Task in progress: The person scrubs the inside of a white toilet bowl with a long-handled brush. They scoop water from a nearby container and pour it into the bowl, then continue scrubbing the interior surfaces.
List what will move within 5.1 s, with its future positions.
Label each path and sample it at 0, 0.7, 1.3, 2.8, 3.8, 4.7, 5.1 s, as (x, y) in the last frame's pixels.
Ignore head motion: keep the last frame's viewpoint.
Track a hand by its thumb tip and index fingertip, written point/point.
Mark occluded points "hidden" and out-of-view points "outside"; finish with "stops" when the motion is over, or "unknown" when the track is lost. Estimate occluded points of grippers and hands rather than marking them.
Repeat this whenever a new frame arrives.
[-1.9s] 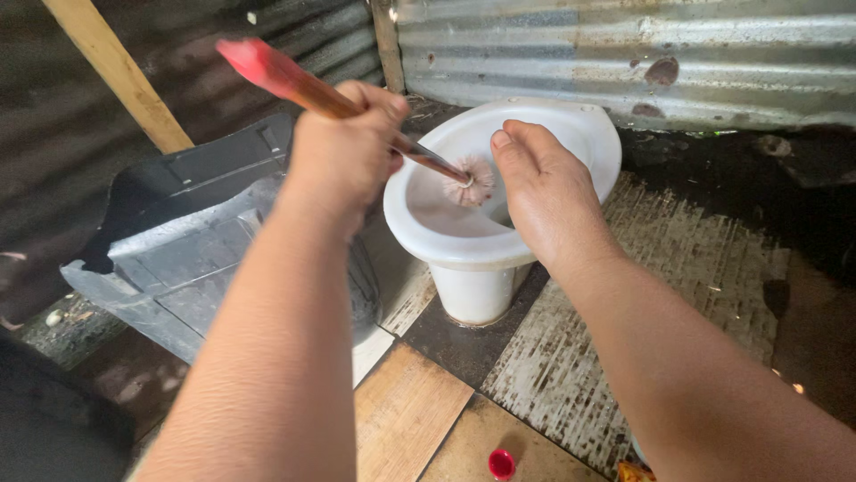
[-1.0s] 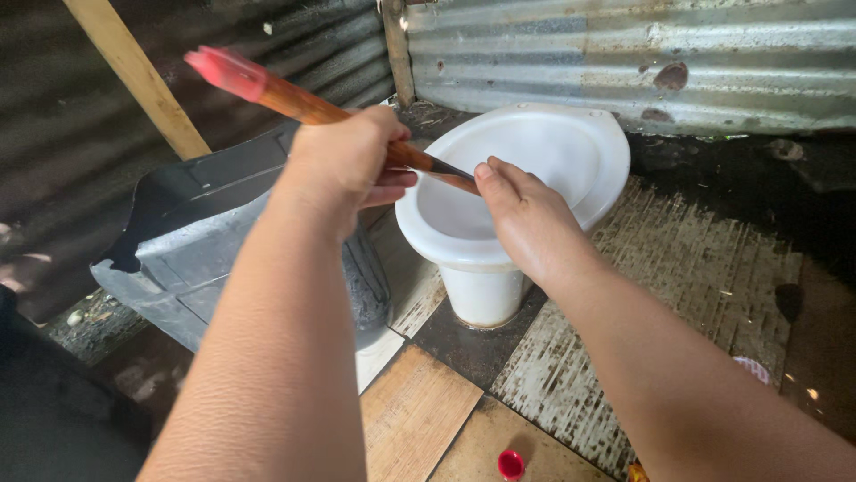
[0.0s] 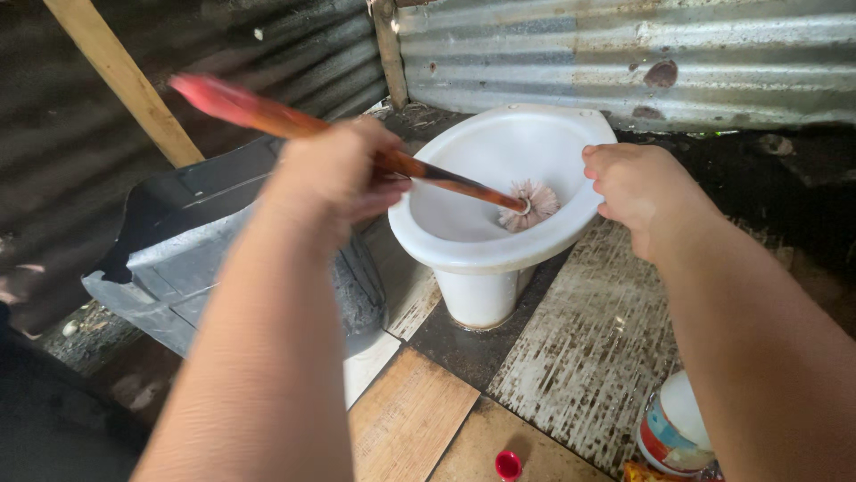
long-handled toilet brush with red tip: (374, 154) (352, 169) (425, 152) (464, 189) (444, 251) (405, 252) (407, 221)
left hand: (385, 137)/(398, 152) (372, 158)/(382, 161) (334, 200)/(339, 170) (376, 176)/(399, 180) (390, 175)/(412, 179) (402, 206)/(411, 180) (426, 211)/(409, 182)
right hand: (585, 154)/(585, 161) (383, 193)/(378, 166) (410, 166)/(415, 158) (460, 199)/(452, 198) (441, 262)/(433, 260) (404, 257)/(410, 261) (409, 233)/(411, 238)

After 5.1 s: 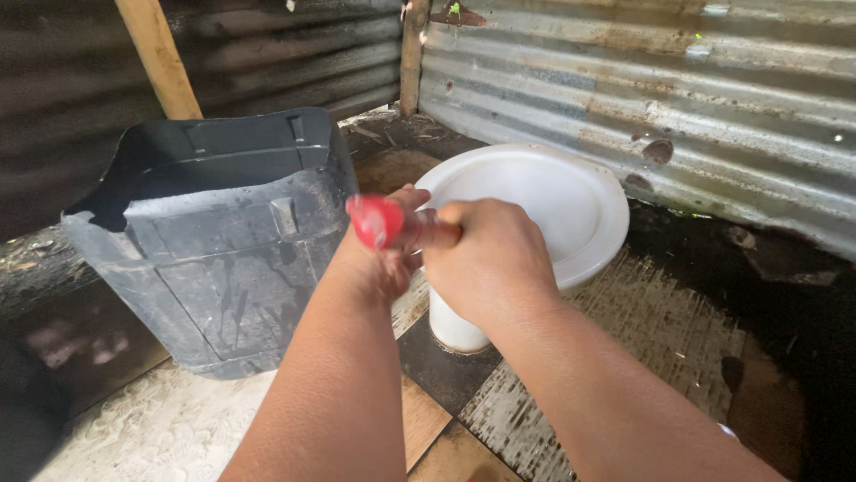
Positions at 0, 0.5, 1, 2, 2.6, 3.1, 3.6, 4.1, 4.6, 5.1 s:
long-handled toilet brush with red tip: (441, 233) (502, 241) (505, 233) (437, 259) (468, 255) (444, 262) (456, 259) (454, 249) (505, 218) (447, 165)
left hand: (455, 226)/(436, 193) (416, 190)/(442, 200) (422, 192)/(445, 199) (411, 183)/(441, 189) (413, 190)/(446, 200) (423, 193)/(447, 202) (419, 194)/(444, 200) (431, 197)/(445, 202) (447, 225)/(451, 188) (501, 231)/(477, 198)
right hand: (442, 245)/(440, 250) (475, 239)/(465, 235) (482, 219)/(470, 209) (417, 264)/(421, 262) (439, 249)/(438, 249) (429, 262)/(428, 251) (449, 264)/(443, 257) (455, 250)/(453, 255) (472, 216)/(461, 209) (432, 191)/(457, 157)

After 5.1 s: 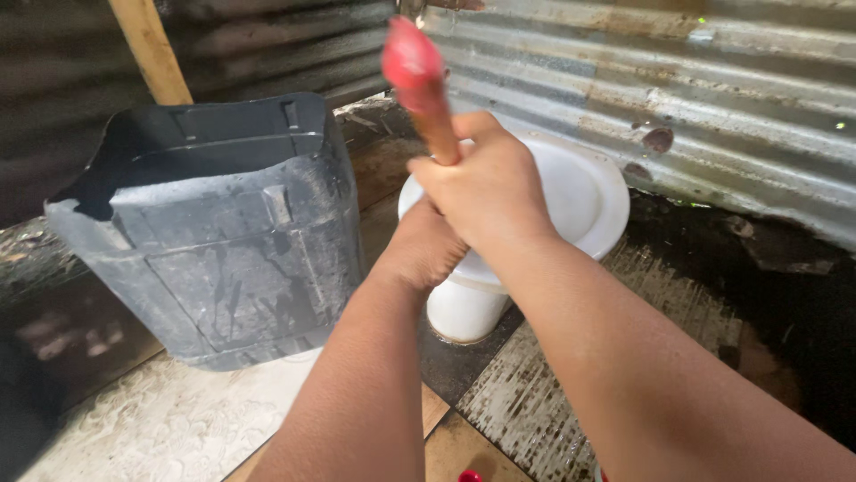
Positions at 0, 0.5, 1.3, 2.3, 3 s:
long-handled toilet brush with red tip: (444, 150) (391, 200) (340, 152) (395, 171) (356, 149)
left hand: (499, 219)/(474, 185) (456, 196)/(458, 199) (408, 165)/(416, 175) (482, 195)/(480, 194) (428, 170)/(426, 169)
right hand: (430, 176)/(455, 142) (479, 207)/(480, 192) (528, 216)/(512, 214) (508, 199)/(494, 201) (499, 167)/(492, 186)

